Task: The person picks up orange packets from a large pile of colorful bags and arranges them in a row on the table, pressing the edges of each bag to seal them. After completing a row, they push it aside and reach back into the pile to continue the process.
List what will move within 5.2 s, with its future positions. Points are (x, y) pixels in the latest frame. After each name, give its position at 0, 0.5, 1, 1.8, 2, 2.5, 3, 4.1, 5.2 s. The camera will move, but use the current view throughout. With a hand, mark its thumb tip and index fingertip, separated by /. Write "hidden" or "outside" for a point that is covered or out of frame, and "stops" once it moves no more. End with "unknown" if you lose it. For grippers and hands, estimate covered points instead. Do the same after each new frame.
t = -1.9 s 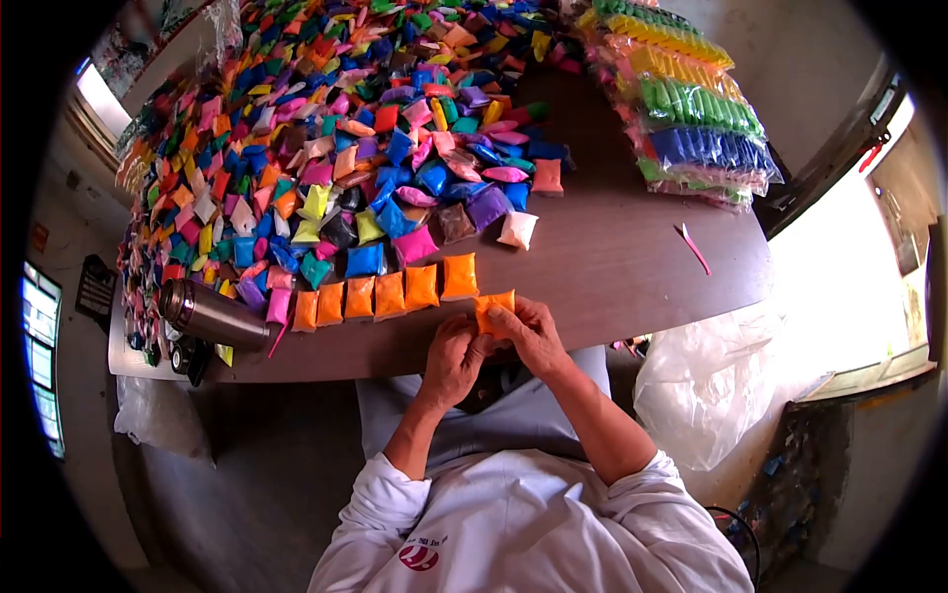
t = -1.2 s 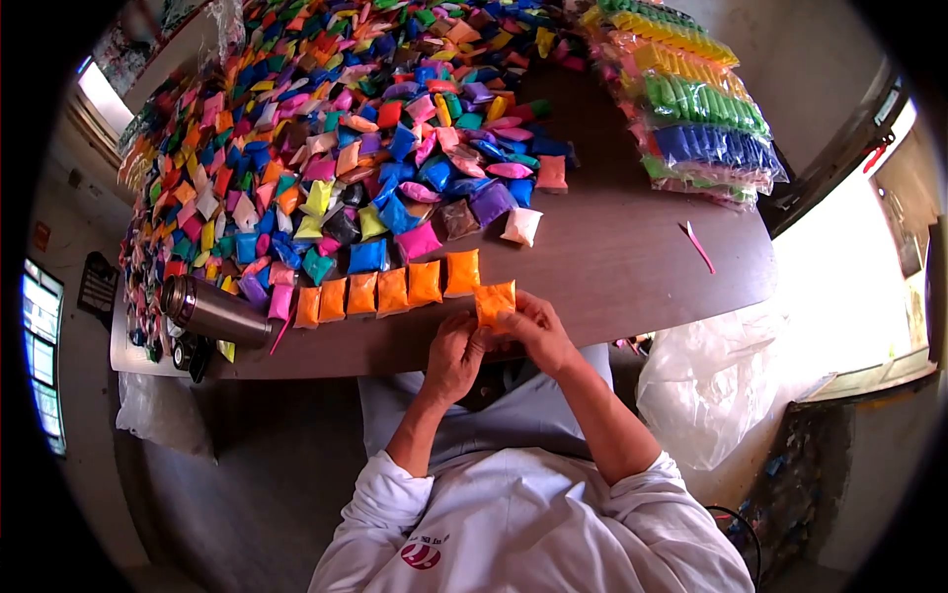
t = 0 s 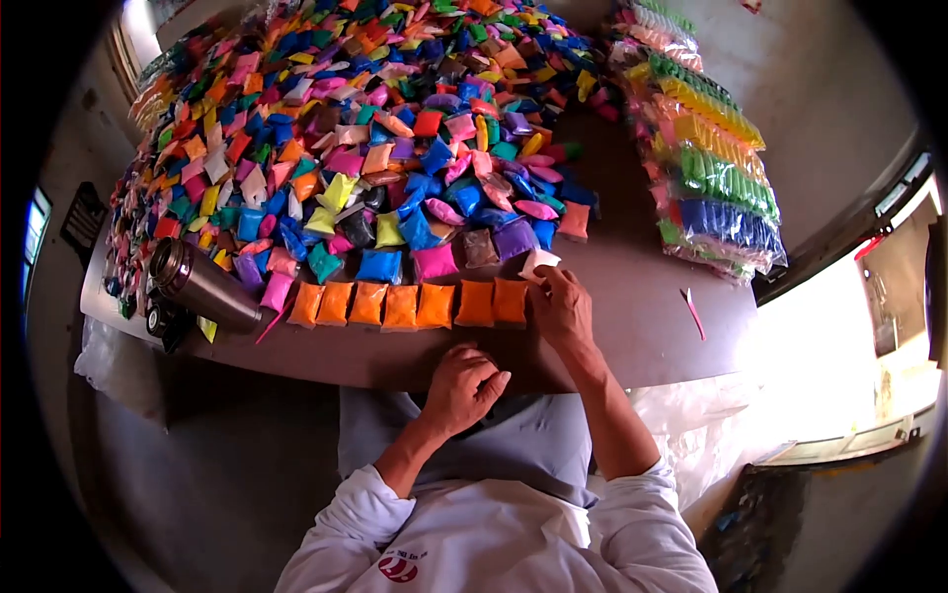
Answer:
orange packet: hidden hidden hidden (401, 154) (440, 193) (519, 362) (513, 359) stops
right hand: (536, 282)/(539, 272) (542, 230)/(545, 227) (422, 167)/(414, 157) (416, 153)/(419, 150) (459, 181)/(455, 176) (531, 338)/(516, 346) (516, 357)/(505, 349) (512, 358)/(502, 354) (519, 353)/(506, 353)

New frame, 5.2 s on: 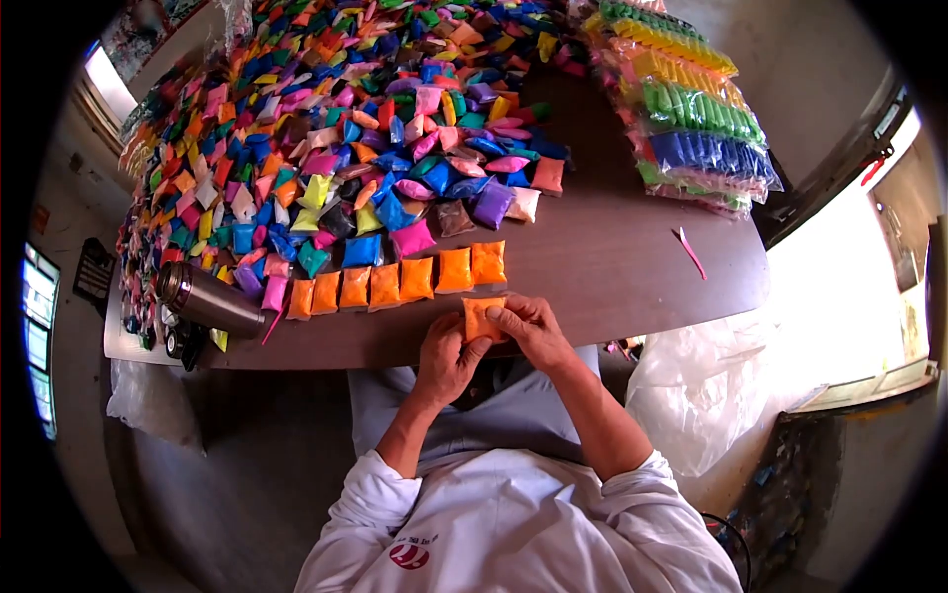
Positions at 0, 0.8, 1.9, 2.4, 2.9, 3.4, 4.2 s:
orange packet: (483, 319) (478, 321) (487, 323) (500, 329) (509, 327) (489, 318) (514, 324)
left hand: (491, 339)/(478, 327) (496, 341)/(484, 328) (484, 339)/(476, 331) (486, 338)/(486, 337) (467, 333)/(476, 334) (480, 334)/(476, 323) (497, 347)/(484, 339)
right hand: (492, 310)/(482, 313) (477, 325)/(476, 316) (500, 310)/(486, 321) (502, 330)/(481, 317) (487, 332)/(487, 318) (475, 322)/(483, 310) (497, 322)/(487, 315)

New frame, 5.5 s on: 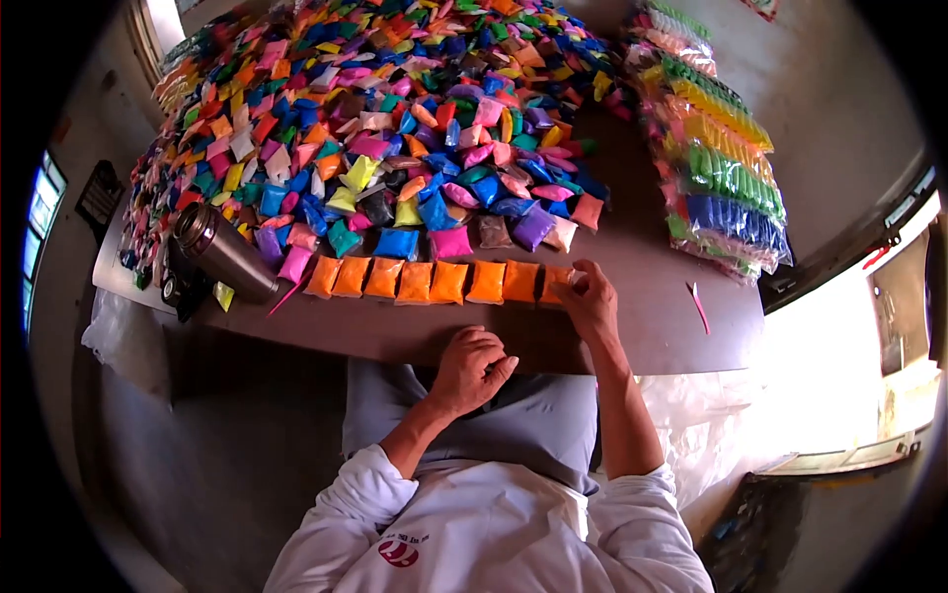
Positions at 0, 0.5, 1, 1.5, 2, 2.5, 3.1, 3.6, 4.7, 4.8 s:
orange packet: (415, 145) (415, 145) (415, 145) (415, 145) (415, 145) (415, 145) (415, 145) (415, 145) (511, 245) (531, 286)
left hand: (515, 359)/(499, 362) (512, 363)/(503, 361) (486, 360)/(487, 347) (505, 368)/(502, 355) (507, 373)/(508, 351) (511, 371)/(508, 352) (508, 365)/(498, 367) (509, 365)/(497, 364) (513, 359)/(502, 359) (516, 359)/(502, 360)
right hand: (558, 286)/(576, 264) (531, 279)/(533, 262) (344, 338)/(350, 290) (395, 329)/(409, 280) (419, 336)/(439, 287) (458, 316)/(475, 286) (524, 299)/(533, 273) (478, 197)/(477, 186) (522, 244)/(510, 242) (542, 278)/(531, 276)

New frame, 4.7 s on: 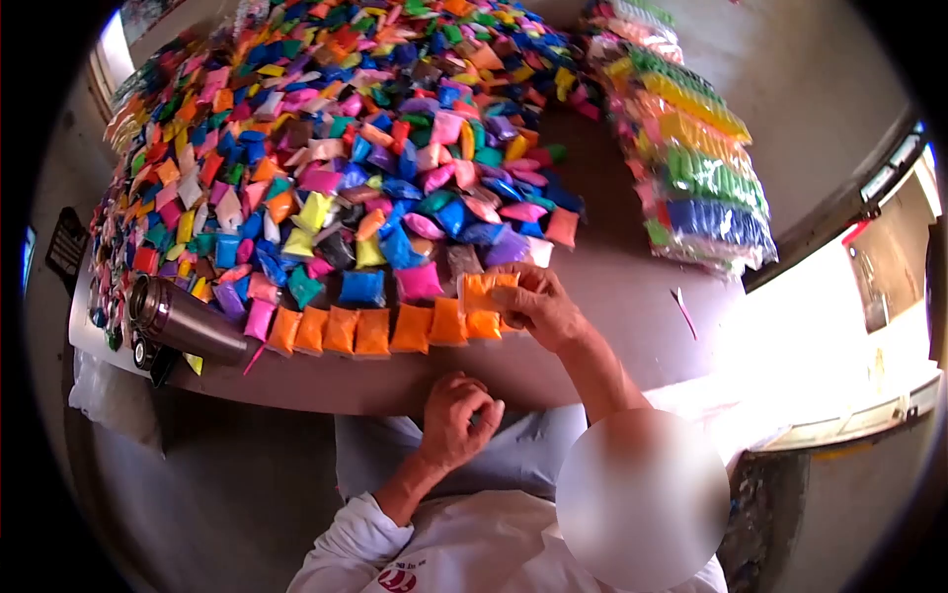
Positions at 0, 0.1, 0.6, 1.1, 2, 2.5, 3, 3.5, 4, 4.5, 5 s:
orange packet: (486, 291) (511, 330) (495, 376) (498, 384) (510, 384) (511, 385) (512, 388) (510, 385) (566, 341) (551, 311) (553, 310)
right hand: (498, 289)/(485, 285) (524, 321)/(511, 318) (504, 393)/(490, 381) (497, 392)/(490, 387) (517, 381)/(503, 381) (519, 380)/(507, 375) (527, 378)/(511, 372) (512, 377)/(498, 372) (565, 341)/(569, 329) (556, 302)/(562, 298) (563, 289)/(576, 275)

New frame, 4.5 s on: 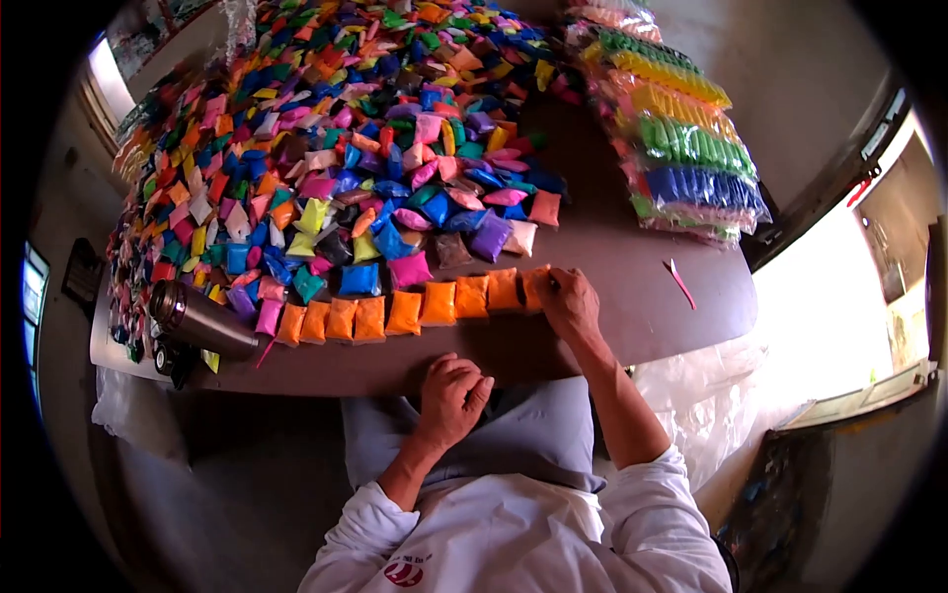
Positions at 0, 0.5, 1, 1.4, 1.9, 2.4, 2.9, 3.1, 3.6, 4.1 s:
orange packet: (281, 215) (281, 215) (281, 215) (277, 216) (318, 218) (523, 335) (520, 343) stops
left hand: (491, 381)/(481, 380) (489, 378)/(480, 379) (512, 371)/(504, 374) (493, 391)/(499, 367) (507, 372)/(514, 357) (511, 371)/(505, 370) (508, 362)/(500, 369) (505, 360)/(500, 370) (505, 362)/(497, 374) (501, 361)/(496, 366)
right hand: (540, 278)/(548, 275) (546, 266)/(559, 252) (321, 228)/(317, 221) (282, 216)/(280, 204) (316, 198)/(311, 211) (514, 332)/(506, 330) (522, 337)/(508, 333) (525, 337)/(510, 333) (528, 339)/(514, 332) (526, 344)/(510, 342)

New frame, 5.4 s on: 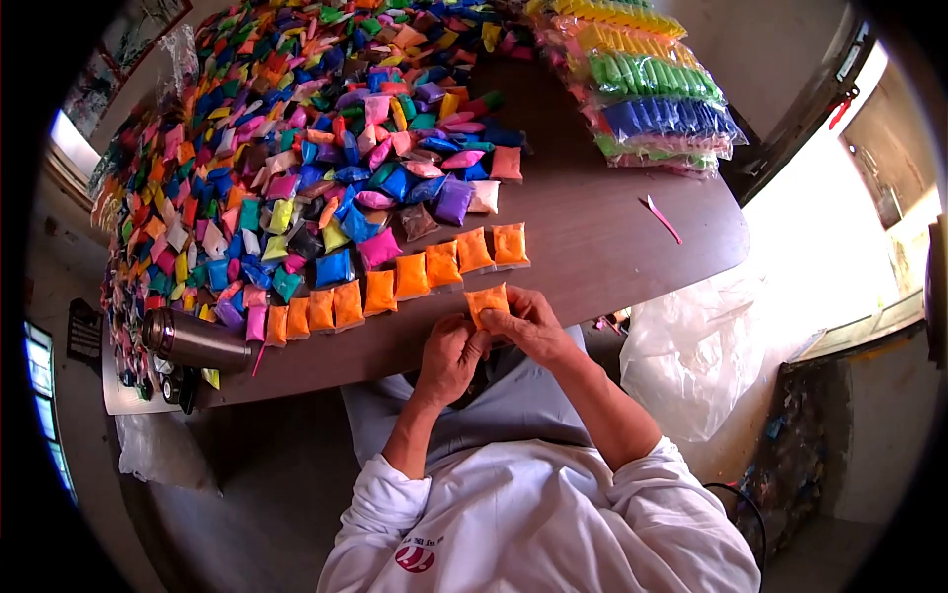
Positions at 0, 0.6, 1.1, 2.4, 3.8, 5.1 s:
orange packet: (487, 307) (487, 305) (491, 309) (479, 305) (555, 260) (543, 242)
left hand: (486, 333)/(483, 334) (487, 333)/(484, 341) (492, 337)/(485, 345) (485, 337)/(484, 344) (492, 342)/(484, 351) (490, 356)/(482, 354)
right hand: (489, 307)/(474, 304) (480, 307)/(475, 299) (488, 306)/(478, 298) (483, 315)/(472, 306) (559, 258)/(558, 248) (550, 232)/(550, 227)

